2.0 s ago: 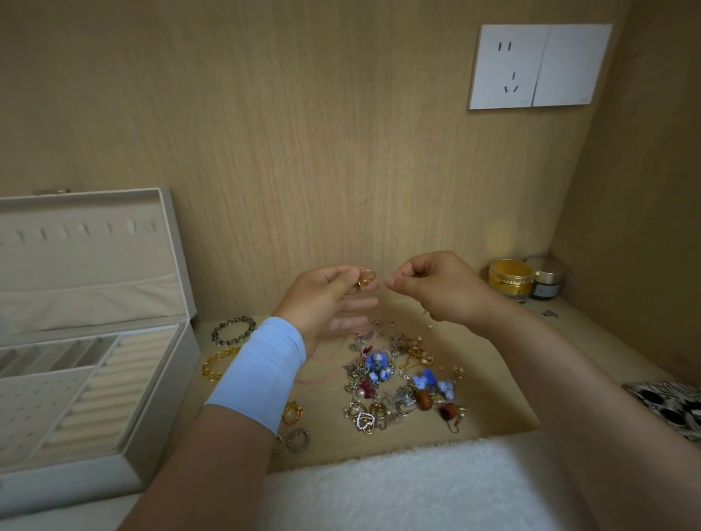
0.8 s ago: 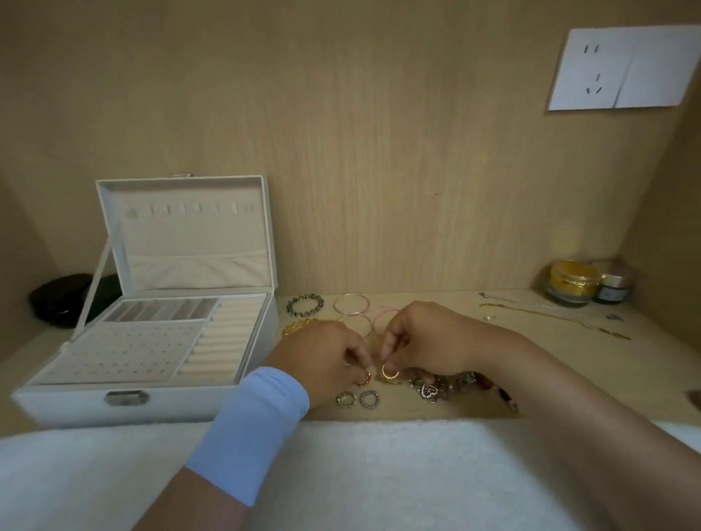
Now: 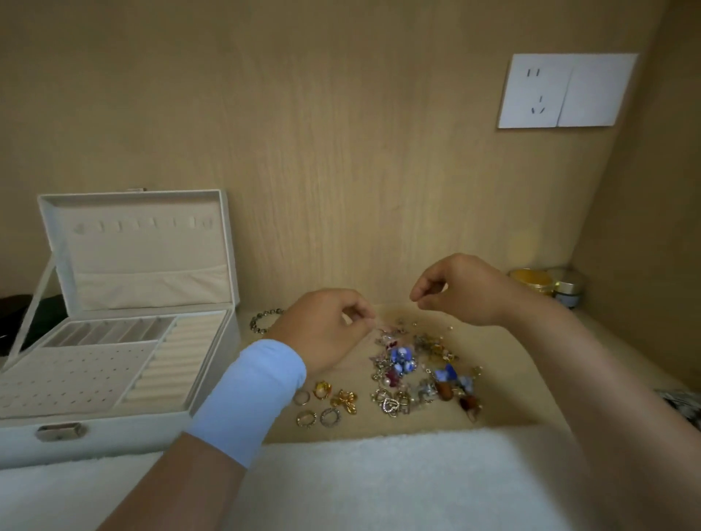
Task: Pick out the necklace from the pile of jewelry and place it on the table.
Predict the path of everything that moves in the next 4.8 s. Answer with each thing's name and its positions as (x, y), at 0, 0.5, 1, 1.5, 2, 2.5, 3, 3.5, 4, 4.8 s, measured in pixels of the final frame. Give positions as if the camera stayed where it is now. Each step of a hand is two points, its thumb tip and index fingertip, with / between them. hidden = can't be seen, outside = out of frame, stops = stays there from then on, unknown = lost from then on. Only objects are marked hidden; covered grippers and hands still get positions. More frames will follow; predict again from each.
gold necklace with pink charms: (436, 347) (435, 348) (446, 355) (453, 348) (438, 346) (455, 337) (443, 323) (433, 322) (436, 321) (444, 307)
left hand: (372, 318)/(377, 319) (423, 340)/(433, 340) (441, 361)/(441, 356) (443, 342)/(442, 352) (436, 320)/(441, 325) (425, 350)/(432, 349) (451, 321)/(444, 310) (433, 296)/(433, 296) (427, 290)/(426, 290) (421, 278)/(420, 284)
right hand: (419, 302)/(413, 301) (436, 356)/(437, 345) (442, 353)/(444, 344) (450, 343)/(449, 340) (440, 339)/(438, 340) (437, 305)/(449, 328) (439, 293)/(439, 305) (436, 331)/(433, 333) (436, 318)/(436, 322) (443, 263)/(454, 282)

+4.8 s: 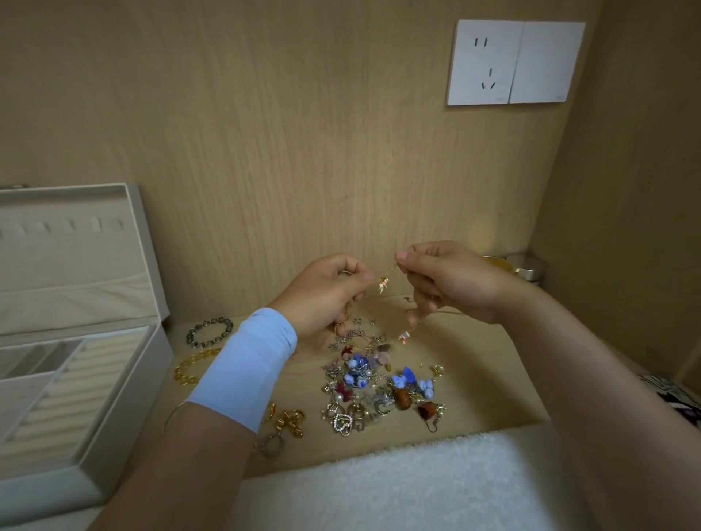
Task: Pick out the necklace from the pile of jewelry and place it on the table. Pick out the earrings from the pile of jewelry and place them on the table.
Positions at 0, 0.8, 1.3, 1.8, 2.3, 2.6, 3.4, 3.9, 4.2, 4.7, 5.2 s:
gold necklace with pink charms: (396, 307) (408, 321) (393, 268) (421, 246) (409, 207) (413, 244) (429, 207) (496, 219) (524, 318) (518, 318) (540, 338)
left hand: (371, 276)/(371, 282) (351, 289)/(350, 293) (403, 298)/(402, 279) (371, 229)/(386, 237) (338, 226)/(346, 238) (358, 258)/(376, 258) (401, 169)/(412, 170) (383, 216)/(385, 200) (414, 301)/(414, 300) (406, 310)/(404, 313) (396, 306)/(409, 311)
right hand: (395, 258)/(407, 277) (419, 308)/(402, 295) (402, 225)/(394, 219) (418, 290)/(411, 296) (436, 224)/(431, 267) (427, 215)/(435, 224) (408, 208)/(387, 204) (477, 267)/(471, 291) (530, 293)/(543, 312) (530, 330)/(530, 334) (523, 316)/(499, 317)

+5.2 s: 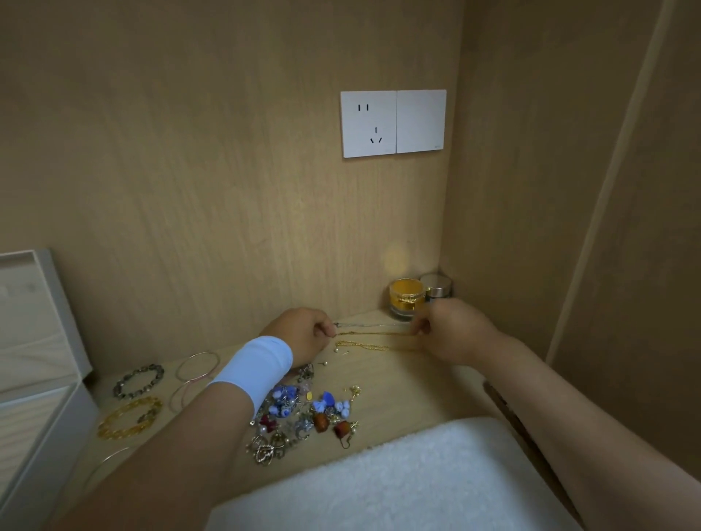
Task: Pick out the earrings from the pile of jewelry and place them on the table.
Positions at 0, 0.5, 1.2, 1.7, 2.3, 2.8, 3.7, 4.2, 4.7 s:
blue flower earring: (284, 401) (284, 401) (284, 401) (284, 401) (264, 388) (268, 397) (262, 394) (251, 394) (251, 399)
thin silver necklace: (303, 373) (303, 373) (303, 373) (273, 377) (271, 366) (278, 365) (289, 392) (287, 383) (264, 332)
left hand: (321, 334)/(333, 337) (309, 338)/(317, 341) (261, 335)/(283, 328) (239, 390)/(244, 379) (252, 365)/(257, 357) (268, 373)/(269, 376) (254, 365)/(250, 358) (262, 396)/(269, 391) (280, 364)/(282, 349)
right hand: (426, 332)/(409, 334) (348, 347)/(333, 349) (334, 351)/(312, 354) (284, 376)/(275, 376) (269, 345)/(266, 349) (270, 345)/(270, 335) (289, 399)/(304, 384) (296, 359)/(304, 371) (269, 291)/(268, 306)

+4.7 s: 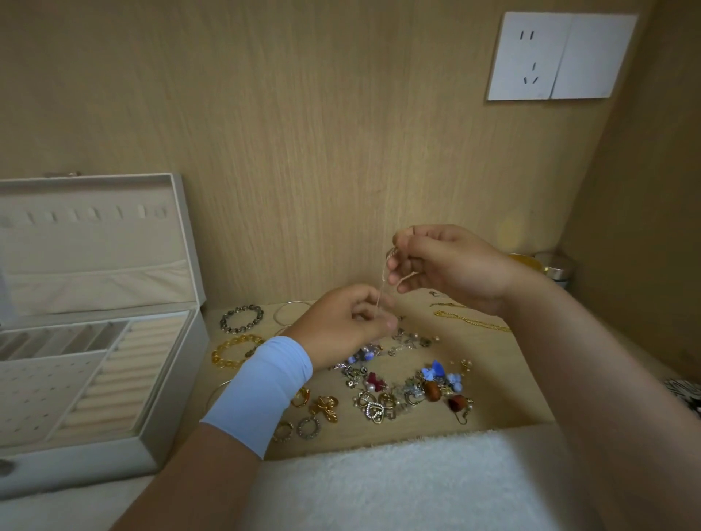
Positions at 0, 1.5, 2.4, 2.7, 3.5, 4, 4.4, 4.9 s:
blue flower earring: (361, 354) (374, 362) (365, 349) (369, 344) (376, 330) (370, 324) (367, 323) (366, 319)
thin silver necklace: (384, 287) (395, 359) (389, 354) (384, 355) (381, 347) (376, 349) (375, 353) (375, 356)
left hand: (395, 323)/(396, 308) (363, 355)/(376, 338) (357, 335)/(369, 320) (363, 330)/(367, 314) (360, 327)/(367, 320) (356, 322)/(357, 321) (355, 318)/(356, 316) (362, 312)/(360, 311)
right hand: (395, 243)/(395, 259) (396, 352)/(380, 344) (386, 336)/(376, 334) (381, 343)/(371, 336) (382, 320)/(386, 325) (390, 318)/(395, 332) (375, 321)/(377, 322) (372, 328)/(374, 326)

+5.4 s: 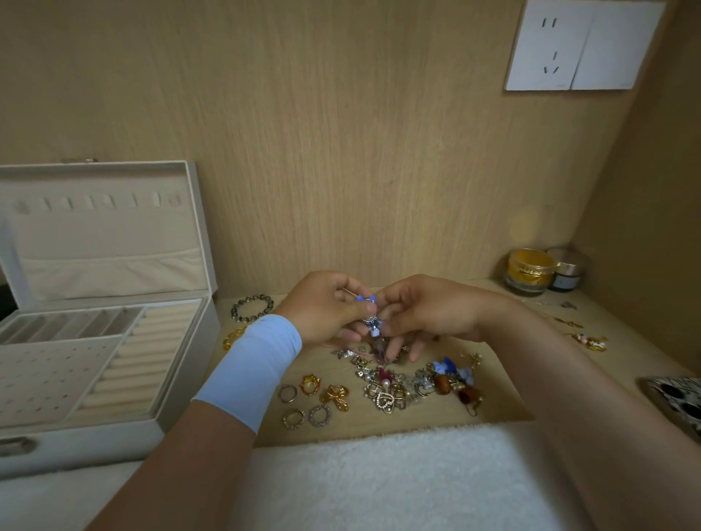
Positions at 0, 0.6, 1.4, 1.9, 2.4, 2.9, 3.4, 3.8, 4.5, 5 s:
blue flower earring: (370, 315) (361, 318) (365, 284) (368, 298) stops
blue flower earring: (450, 369) (450, 369) (450, 369) (450, 369) (450, 369) (441, 367) (423, 300) (399, 277) (359, 293) (375, 291)
left hand: (376, 307)/(372, 303) (363, 304)/(362, 303) (356, 279)/(358, 277) (342, 295)/(354, 289) (365, 306)/(374, 302) (428, 355)/(433, 353) (418, 294)/(418, 290) (387, 274)/(386, 276) (345, 292)/(349, 291) (354, 328)/(350, 323)
right hand: (383, 331)/(364, 320) (378, 325)/(377, 324) (371, 287)/(369, 282) (378, 283)/(371, 288) (402, 292)/(393, 293) (447, 370)/(438, 367) (424, 301)/(422, 294) (404, 298)/(397, 294) (366, 292)/(364, 290) (379, 328)/(378, 331)

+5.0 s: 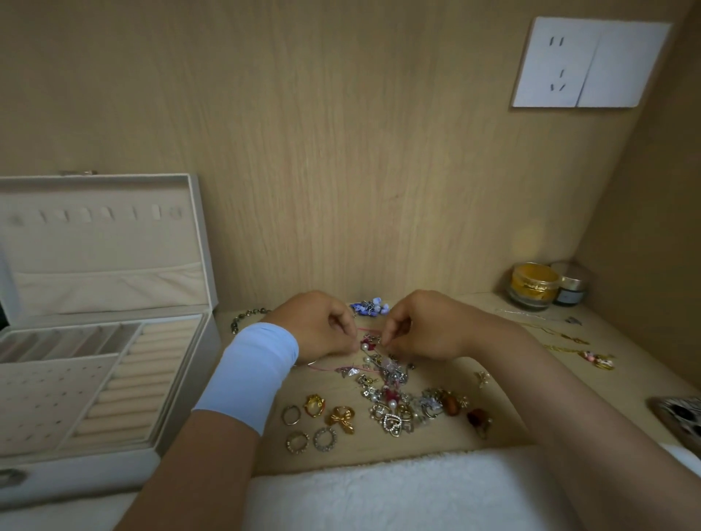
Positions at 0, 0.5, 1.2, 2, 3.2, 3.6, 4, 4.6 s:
thin silver necklace: (392, 371) (399, 371) (378, 368) (385, 362) (392, 342) (393, 332) stops
left hand: (359, 345)/(354, 340) (401, 362)/(399, 352) (374, 353)/(377, 336) (373, 358)/(376, 348) (387, 343)/(387, 344) (394, 325)/(395, 325) (385, 301)/(389, 305) (377, 299)/(383, 310)
right hand: (384, 345)/(383, 348) (413, 351)/(406, 351) (378, 365)/(373, 353) (392, 359)/(383, 349) (396, 335)/(391, 315) (398, 313)/(397, 299) (402, 303)/(395, 295) (401, 302)/(387, 294)

